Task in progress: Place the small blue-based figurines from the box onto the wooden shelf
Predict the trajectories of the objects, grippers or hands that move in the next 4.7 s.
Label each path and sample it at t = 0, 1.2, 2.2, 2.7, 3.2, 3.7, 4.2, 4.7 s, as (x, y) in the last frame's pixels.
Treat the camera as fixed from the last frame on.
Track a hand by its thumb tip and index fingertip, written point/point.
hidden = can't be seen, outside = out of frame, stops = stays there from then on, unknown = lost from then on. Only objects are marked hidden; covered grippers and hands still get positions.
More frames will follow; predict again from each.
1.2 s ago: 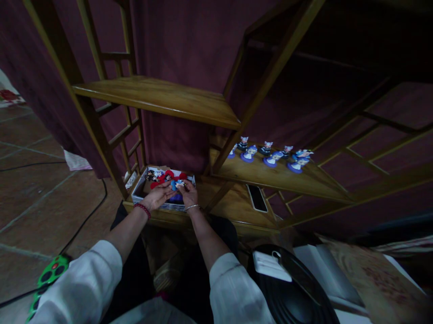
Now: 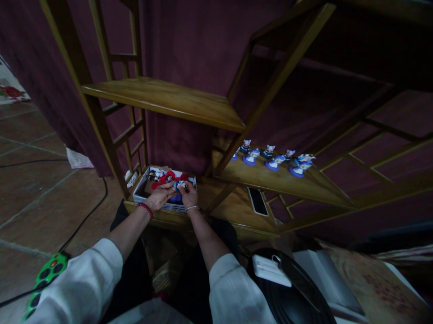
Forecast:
small cartoon figurine with light-blue base: (180, 184) (184, 178) (178, 184) (178, 186) (179, 189) (181, 187) (190, 194) (197, 206)
left hand: (175, 189)/(177, 183) (182, 184)/(182, 177) (175, 191)/(175, 181) (174, 194)/(174, 183) (176, 198)/(176, 187) (176, 194)/(176, 187) (186, 200)/(186, 195) (194, 212)/(196, 210)
right hand: (180, 186)/(181, 182) (184, 180)/(185, 174) (180, 185)/(175, 178) (179, 187)/(178, 180) (178, 192)/(174, 184) (182, 191)/(181, 179) (189, 196)/(188, 186) (196, 210)/(192, 200)

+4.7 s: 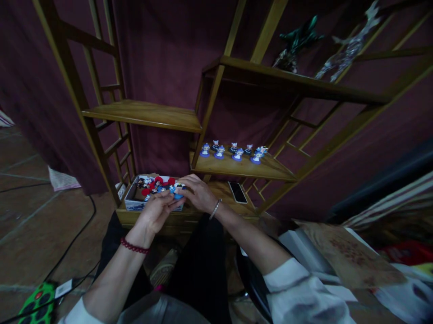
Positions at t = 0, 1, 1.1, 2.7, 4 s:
small cartoon figurine with light-blue base: (178, 190) (221, 183) (225, 182) (284, 166) (273, 160)
left hand: (176, 195)/(177, 192) (217, 188)/(221, 184) (222, 188)/(226, 184) (280, 179)/(287, 170) (282, 174)/(279, 171)
right hand: (177, 192)/(175, 187) (218, 193)/(219, 179) (223, 193)/(223, 179) (280, 171)/(281, 163) (272, 166)/(271, 159)

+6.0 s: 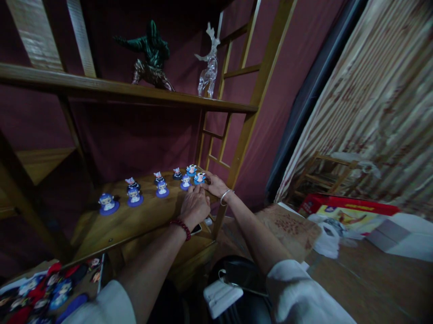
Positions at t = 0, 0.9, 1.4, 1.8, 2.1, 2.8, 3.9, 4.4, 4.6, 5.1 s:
left hand: (208, 198)/(205, 192) (197, 216)/(203, 201) (182, 228)/(194, 210) stops

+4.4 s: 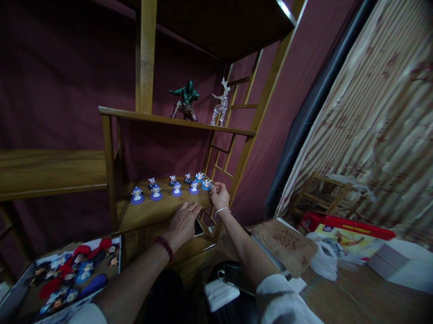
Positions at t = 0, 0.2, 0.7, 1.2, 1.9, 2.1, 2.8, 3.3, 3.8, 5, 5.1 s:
right hand: (213, 185)/(214, 184) (213, 187)/(218, 183) (203, 189)/(210, 180) (203, 189)/(209, 181) (204, 190)/(208, 181) (208, 190)/(210, 180) (221, 196)/(219, 187) (218, 198)/(213, 190) (206, 191)/(212, 183) stops

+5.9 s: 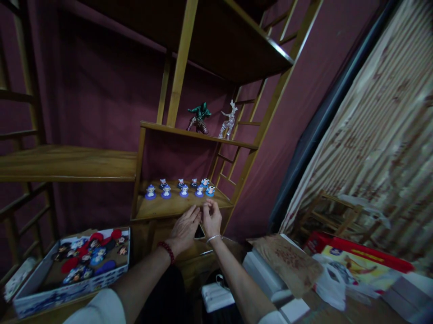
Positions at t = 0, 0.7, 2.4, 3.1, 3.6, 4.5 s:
left hand: (192, 232)/(203, 213) (154, 254)/(167, 240) (71, 275)/(75, 265) (76, 273)/(80, 264) (78, 271)/(75, 272) (77, 261)/(78, 264)
right hand: (207, 205)/(206, 201) (159, 235)/(156, 232) (94, 271)/(93, 266) (93, 270)/(89, 268) (95, 264)/(94, 266) (99, 261)/(96, 264)

